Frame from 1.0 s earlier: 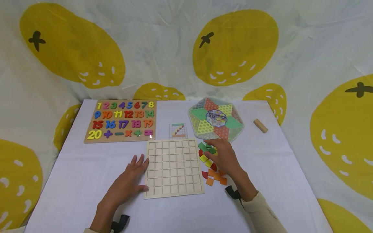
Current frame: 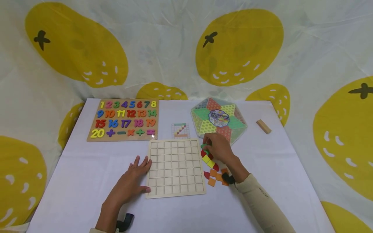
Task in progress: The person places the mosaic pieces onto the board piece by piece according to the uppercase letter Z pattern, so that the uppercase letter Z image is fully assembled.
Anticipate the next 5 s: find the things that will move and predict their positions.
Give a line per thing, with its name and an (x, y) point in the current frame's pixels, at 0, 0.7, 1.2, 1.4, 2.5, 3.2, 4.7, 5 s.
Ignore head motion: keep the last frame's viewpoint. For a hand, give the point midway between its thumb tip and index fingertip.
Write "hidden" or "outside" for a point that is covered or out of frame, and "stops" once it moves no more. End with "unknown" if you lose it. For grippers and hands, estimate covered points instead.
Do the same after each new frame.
green square mosaic tile: (203, 146) (185, 142) (166, 145) (163, 146) stops
green square mosaic tile: (208, 150) (208, 150) (208, 150) (208, 150) hidden (209, 151) (185, 146) (176, 145)
right hand: (207, 147) (190, 142) (171, 144) (167, 144) (183, 145) (212, 151) (189, 145) (179, 145)

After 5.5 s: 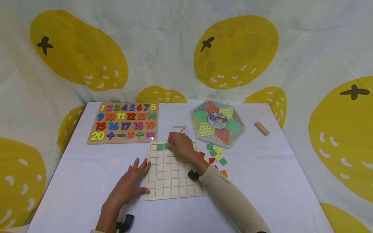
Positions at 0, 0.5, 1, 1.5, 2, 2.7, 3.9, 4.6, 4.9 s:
green square mosaic tile: (210, 146) (210, 146) (210, 146) (210, 146) (210, 146) (205, 149) (175, 146) stops
right hand: (171, 145) (171, 147) (177, 145) (203, 144) (215, 147) (209, 150) (179, 145) (180, 145) (189, 145)

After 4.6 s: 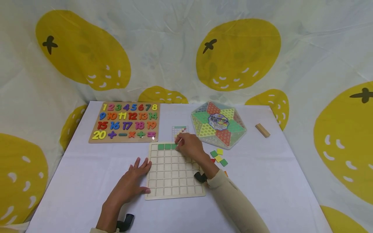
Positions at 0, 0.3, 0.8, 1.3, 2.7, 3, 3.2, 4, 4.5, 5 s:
green square mosaic tile: (214, 153) (214, 153) (214, 153) (213, 154) (184, 147) stops
right hand: (180, 146) (190, 145) (213, 149) (216, 155) (188, 146) (185, 145) (184, 146) (203, 146) (224, 159) (227, 164)

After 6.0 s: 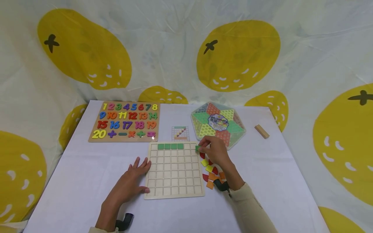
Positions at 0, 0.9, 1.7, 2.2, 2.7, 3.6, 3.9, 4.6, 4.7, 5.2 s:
green square mosaic tile: (198, 149) (187, 146) stops
red quarter-circle mosaic tile: (202, 155) hidden (202, 155) (201, 151) (191, 150) (187, 152) stops
right hand: (203, 148) (191, 146) (205, 155) (205, 153) (193, 151) (189, 151) (194, 150) (209, 164) (209, 164) (210, 158)

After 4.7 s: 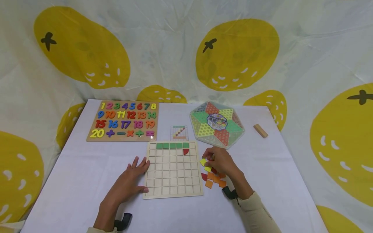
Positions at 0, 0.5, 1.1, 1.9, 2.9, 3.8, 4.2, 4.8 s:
yellow square mosaic tile: (203, 162) (202, 158) (186, 152) (180, 152) stops
red quarter-circle mosaic tile: hidden hidden hidden hidden (211, 162) (211, 162) (207, 159) (194, 154)
right hand: (208, 163) (209, 158) (191, 152) (184, 153) (209, 153) (215, 164) (212, 160) (198, 155)

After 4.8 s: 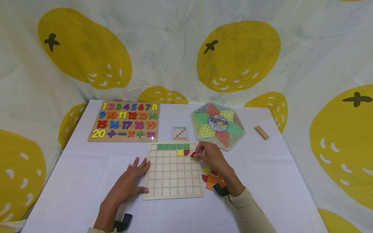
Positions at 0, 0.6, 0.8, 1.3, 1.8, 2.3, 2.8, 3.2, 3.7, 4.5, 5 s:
red quarter-circle mosaic tile: (194, 155) (181, 159) (180, 159) (180, 159) (180, 159) (180, 159) (180, 159) (180, 159) (180, 159) (180, 159) hidden
yellow square mosaic tile: (219, 153) (219, 153) (219, 153) (219, 153) (219, 153) (219, 153) (218, 153) (218, 153) (217, 156) (192, 156) (174, 159)
right hand: (198, 156) (184, 158) (183, 158) (183, 159) (195, 154) (219, 154) (222, 154) (223, 153) (221, 157) (197, 155) (180, 159)

